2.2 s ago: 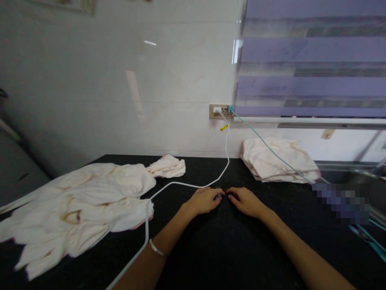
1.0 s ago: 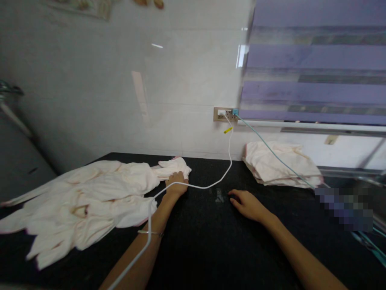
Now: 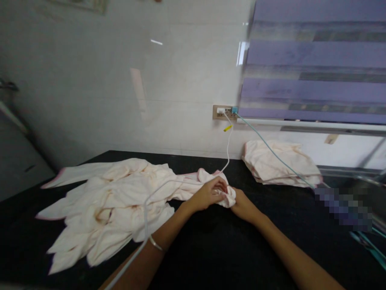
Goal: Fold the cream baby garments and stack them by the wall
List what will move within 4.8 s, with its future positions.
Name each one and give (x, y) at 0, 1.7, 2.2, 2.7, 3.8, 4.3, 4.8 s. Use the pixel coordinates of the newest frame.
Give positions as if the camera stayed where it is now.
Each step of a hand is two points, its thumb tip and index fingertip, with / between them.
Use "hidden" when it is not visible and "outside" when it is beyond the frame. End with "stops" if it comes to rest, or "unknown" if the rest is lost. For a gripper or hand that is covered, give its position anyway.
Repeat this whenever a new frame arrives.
cream baby garment with pink trim: (204, 187) (223, 193) (228, 185) (241, 187) (258, 183) (261, 187) hidden
left hand: (226, 197)/(225, 190) (228, 205)/(233, 187) unknown
right hand: (223, 201)/(219, 198) (226, 202)/(223, 180) (243, 180)/(247, 177) (234, 191)/(245, 165) (267, 175)/(260, 174) (271, 170)/(262, 174) unknown

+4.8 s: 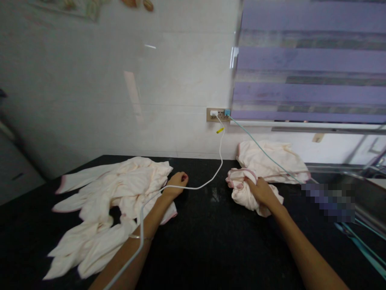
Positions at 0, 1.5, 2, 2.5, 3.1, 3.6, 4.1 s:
cream baby garment with pink trim: hidden (228, 211) (236, 225) (236, 230) (233, 215) (231, 223) (231, 223)
left hand: (187, 178)/(188, 179) (214, 193)/(217, 193) (233, 270)/(226, 260) (231, 209)/(235, 195) (206, 193)/(206, 186) unknown

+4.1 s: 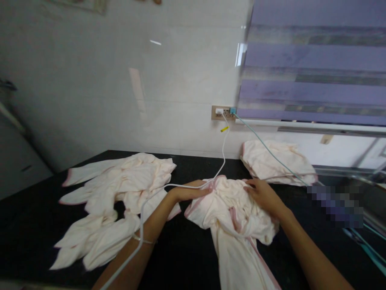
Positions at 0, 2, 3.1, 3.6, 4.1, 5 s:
cream baby garment with pink trim: (234, 222) (234, 222) (239, 223) (238, 222) (225, 223) (226, 228)
right hand: (247, 187)/(244, 186) (250, 192)/(251, 188) (255, 181)/(255, 185) (260, 177)/(263, 176) (263, 177)/(268, 170) (251, 173)/(253, 184)

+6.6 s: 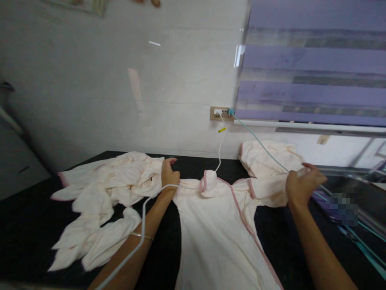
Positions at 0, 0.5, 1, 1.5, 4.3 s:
cream baby garment with pink trim: (220, 226) (221, 229) (219, 229) (217, 228) (219, 238)
left hand: (176, 172)/(177, 163) (226, 204)/(229, 188) unknown
right hand: (292, 173)/(301, 164) (273, 180)/(278, 171) (240, 189)/(238, 189) (245, 192)/(248, 187) (236, 217)/(234, 211)

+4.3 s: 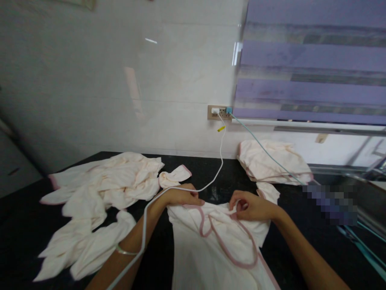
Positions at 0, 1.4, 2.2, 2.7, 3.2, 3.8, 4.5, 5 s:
cream baby garment with pink trim: (217, 242) (217, 223) (216, 222) (217, 226) (217, 225) (212, 225) (202, 223) (198, 223)
right hand: (234, 219)/(232, 212) (261, 176)/(256, 174) (264, 169)/(263, 175) (273, 166)/(272, 172) (270, 172)/(270, 170) (244, 220)/(246, 223) (240, 195)/(243, 197) (206, 208)/(205, 200)

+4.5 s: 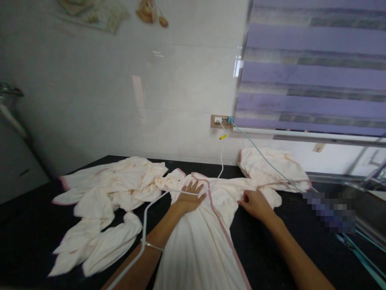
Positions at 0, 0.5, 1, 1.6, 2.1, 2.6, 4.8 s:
cream baby garment with pink trim: (204, 227) (200, 227) (209, 227) (226, 244) (233, 266) (234, 273) (217, 249)
left hand: (205, 195)/(202, 185) (204, 196)/(203, 186) (206, 195)/(203, 185) (206, 194)/(205, 185) (184, 244)/(184, 240) outside unknown
right hand: (241, 201)/(244, 203) (209, 211)/(208, 204) (233, 218)/(228, 210) outside outside outside (257, 204)/(259, 188)

